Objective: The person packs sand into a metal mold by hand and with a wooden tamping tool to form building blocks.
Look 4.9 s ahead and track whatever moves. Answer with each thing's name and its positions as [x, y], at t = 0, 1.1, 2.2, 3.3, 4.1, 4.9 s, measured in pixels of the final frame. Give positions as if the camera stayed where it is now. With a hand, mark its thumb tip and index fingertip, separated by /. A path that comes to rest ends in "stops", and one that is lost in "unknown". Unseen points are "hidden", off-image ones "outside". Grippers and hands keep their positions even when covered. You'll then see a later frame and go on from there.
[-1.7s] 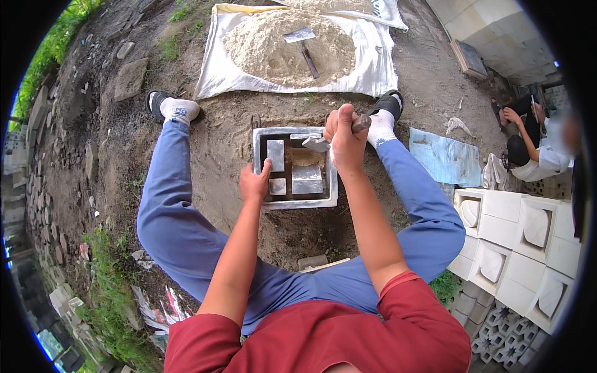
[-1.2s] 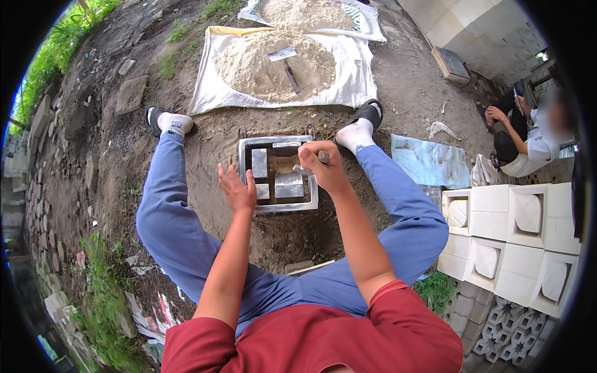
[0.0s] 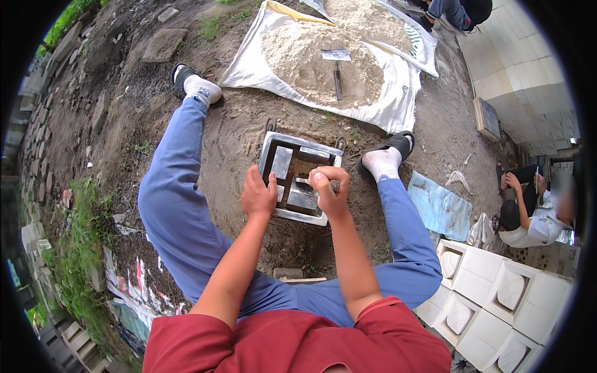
tamping tool with flat rectangular head: [307, 182] [308, 165] [308, 165] [314, 165] [307, 171] [314, 163]
right hand: [315, 174]/[312, 181] [318, 155]/[315, 168] [313, 152]/[318, 169] [324, 152]/[328, 171] [307, 164]/[313, 176] [321, 144]/[321, 162]

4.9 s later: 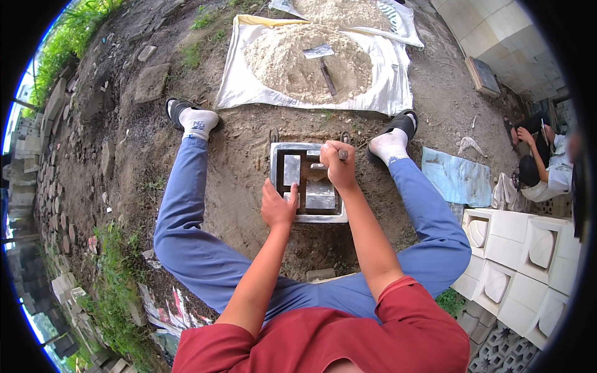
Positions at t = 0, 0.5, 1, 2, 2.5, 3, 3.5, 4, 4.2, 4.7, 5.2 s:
tamping tool with flat rectangular head: [323, 165] [319, 163] [315, 167] [320, 165] [317, 160] [307, 160] [307, 156] [305, 168] [307, 161] [308, 166] [310, 172]
right hand: [325, 144]/[329, 162] [322, 144]/[325, 162] [315, 160]/[322, 170] [324, 148]/[330, 166] [317, 140]/[324, 158] [319, 133]/[320, 155] [334, 134]/[329, 160] [313, 148]/[313, 166] [324, 141]/[322, 162] [323, 141]/[320, 160] [333, 147]/[325, 166]

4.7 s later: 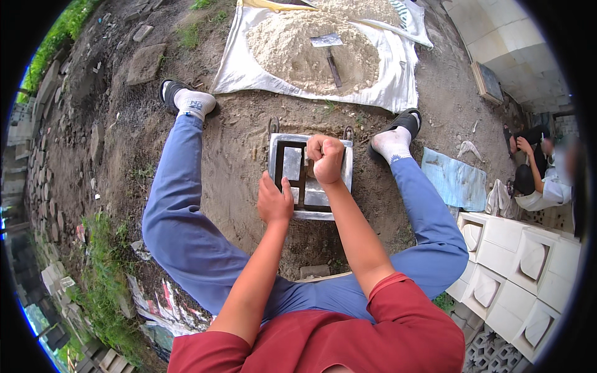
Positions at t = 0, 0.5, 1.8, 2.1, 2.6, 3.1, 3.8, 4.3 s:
tamping tool with flat rectangular head: [310, 162] [312, 168] [305, 173] [306, 168] [305, 176] [307, 179] [311, 175] [304, 180]
right hand: [328, 137]/[322, 157] [338, 144]/[327, 163] [311, 153]/[309, 171] [327, 132]/[320, 159] [319, 145]/[315, 170] [322, 153]/[316, 173] [341, 147]/[329, 169] [311, 158]/[308, 175]

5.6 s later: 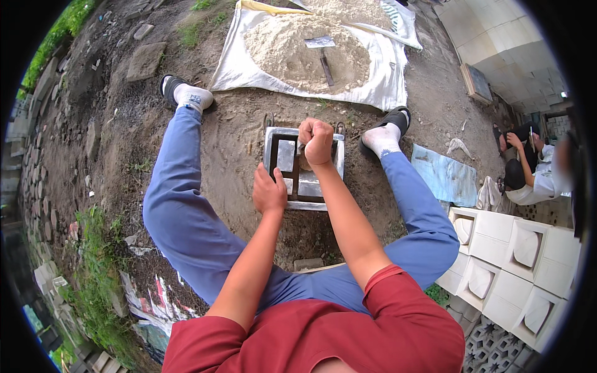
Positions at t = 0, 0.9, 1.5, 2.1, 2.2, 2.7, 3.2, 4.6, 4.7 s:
tamping tool with flat rectangular head: [302, 149] [303, 154] [307, 154] [312, 155] [315, 147] [307, 158] [291, 156] [304, 155] [306, 152]
right hand: [318, 119]/[311, 140] [325, 117]/[317, 145] [343, 123]/[329, 150] [353, 127]/[336, 153] [367, 126]/[344, 151] [344, 127]/[327, 151] [292, 131]/[294, 150] [331, 124]/[318, 146] [338, 119]/[323, 142]

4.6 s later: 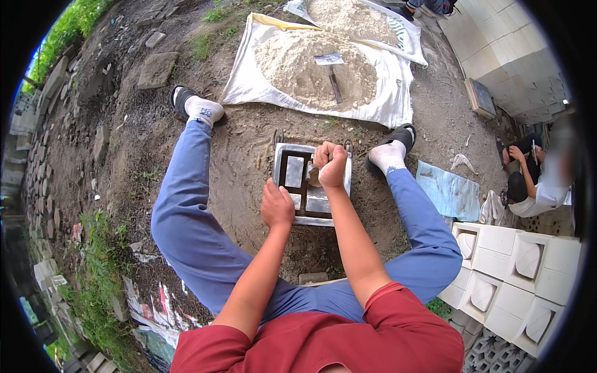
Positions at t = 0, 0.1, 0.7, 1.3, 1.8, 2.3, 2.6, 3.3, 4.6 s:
right hand: [340, 142]/[327, 163] [347, 137]/[332, 159] [332, 140]/[322, 162] [320, 147]/[314, 165] [326, 149]/[321, 164] [352, 152]/[334, 168] [322, 166]/[314, 174] [328, 147]/[317, 165] [339, 170]/[335, 186]

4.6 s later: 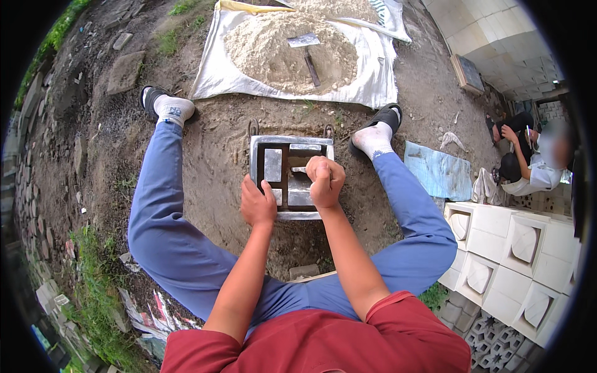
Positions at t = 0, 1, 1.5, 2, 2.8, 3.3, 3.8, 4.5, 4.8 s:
tamping tool with flat rectangular head: [304, 170] [295, 170] [306, 162] [304, 161] [301, 162] [315, 162] [325, 158] [321, 162] [303, 165]
right hand: [320, 162]/[317, 179] [312, 170]/[310, 183] [327, 150]/[322, 168] [329, 147]/[324, 169] [315, 153]/[312, 170] [348, 147]/[340, 168] [355, 137]/[347, 160] [351, 141]/[344, 166] [315, 149]/[315, 166]

